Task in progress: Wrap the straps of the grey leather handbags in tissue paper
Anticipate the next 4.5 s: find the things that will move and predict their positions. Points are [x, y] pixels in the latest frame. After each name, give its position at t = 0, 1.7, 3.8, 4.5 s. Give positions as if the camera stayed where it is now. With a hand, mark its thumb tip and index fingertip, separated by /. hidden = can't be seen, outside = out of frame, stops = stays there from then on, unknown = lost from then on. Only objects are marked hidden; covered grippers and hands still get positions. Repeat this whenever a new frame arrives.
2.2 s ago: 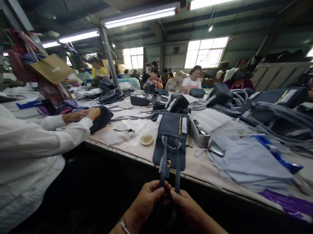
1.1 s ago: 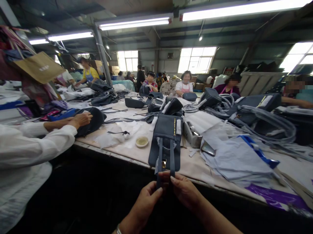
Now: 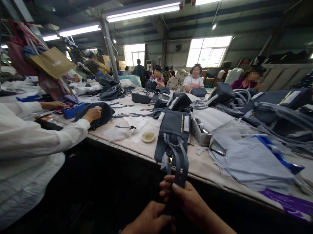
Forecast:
long white tissue paper strip: [136, 132] [136, 132] [136, 132] [127, 139]
left hand: [171, 220]/[176, 229] [150, 190]/[149, 196] [115, 139]/[112, 140] [122, 149]/[122, 147]
right hand: [174, 184]/[167, 180] [177, 175]/[174, 171] [182, 168]/[181, 167] [182, 167]/[181, 167]

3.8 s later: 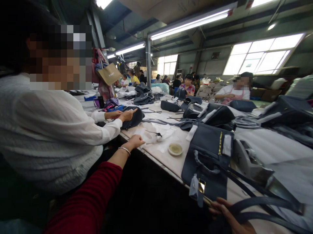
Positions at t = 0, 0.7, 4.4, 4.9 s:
grey leather handbag with long straps: [207, 158] [207, 159] [217, 167] [224, 167]
long white tissue paper strip: [157, 138] [154, 146] outside outside
left hand: [144, 143]/[141, 143] [149, 155]/[149, 152] outside outside
right hand: [222, 204]/[217, 201] [222, 203]/[217, 200] outside outside

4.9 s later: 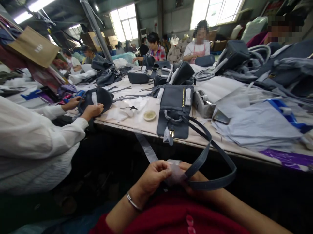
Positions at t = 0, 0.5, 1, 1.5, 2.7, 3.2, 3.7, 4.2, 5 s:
long white tissue paper strip: [159, 162] [154, 159] [153, 171] [155, 164] [154, 182] [160, 170] [167, 170] [175, 158] [165, 156]
left hand: [172, 173]/[169, 173] [165, 160]/[166, 162] [174, 179]/[178, 183] [168, 161]/[168, 164] unknown
right hand: [176, 180]/[169, 179] [172, 184]/[167, 187] [177, 158]/[173, 161] [171, 163]/[165, 159] [186, 159]/[180, 160] [188, 151]/[183, 150] [184, 161]/[179, 162] [183, 149]/[177, 149] [180, 152]/[176, 151]

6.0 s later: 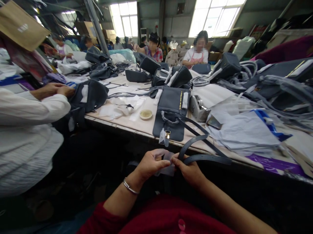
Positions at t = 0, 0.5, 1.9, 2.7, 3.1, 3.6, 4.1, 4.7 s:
long white tissue paper strip: [166, 166] [163, 166] [165, 166] [173, 158] [175, 169] [173, 175] [174, 174] [171, 169]
left hand: [170, 162]/[169, 154] [167, 161]/[160, 164] [171, 161]/[168, 165] [179, 167]/[178, 163] [176, 159]/[173, 166] [164, 151]/[165, 157] [169, 155]/[168, 158] [171, 156]/[173, 160]
right hand: [172, 158]/[172, 162] [193, 145]/[186, 150] [175, 159]/[173, 162] [192, 141]/[176, 148] [182, 150]/[176, 153] [186, 145]/[183, 148] [190, 144]/[186, 146] [177, 156]/[172, 154]

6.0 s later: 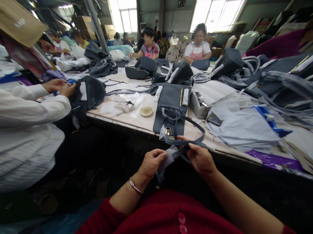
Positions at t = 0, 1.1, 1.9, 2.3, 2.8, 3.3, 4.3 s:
long white tissue paper strip: [167, 160] [167, 161] [169, 165] [171, 171] [169, 177] [168, 176] [149, 181]
left hand: [168, 154]/[168, 156] [167, 152]/[169, 153] [172, 158]/[172, 160] [174, 166]/[173, 168] [177, 168]/[176, 174] [166, 171]/[167, 175] [149, 162]/[149, 167]
right hand: [189, 145]/[180, 139] [190, 149]/[182, 145] [181, 147]/[171, 143] [176, 152]/[166, 151] [172, 166]/[164, 157] [187, 165]/[178, 164] [185, 158]/[179, 162]

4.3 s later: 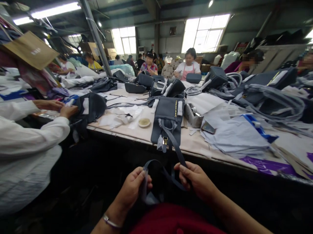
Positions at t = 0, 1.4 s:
left hand: [148, 171]/[147, 176] [164, 178]/[167, 177]
right hand: [181, 165]/[176, 169] [164, 191]/[163, 195]

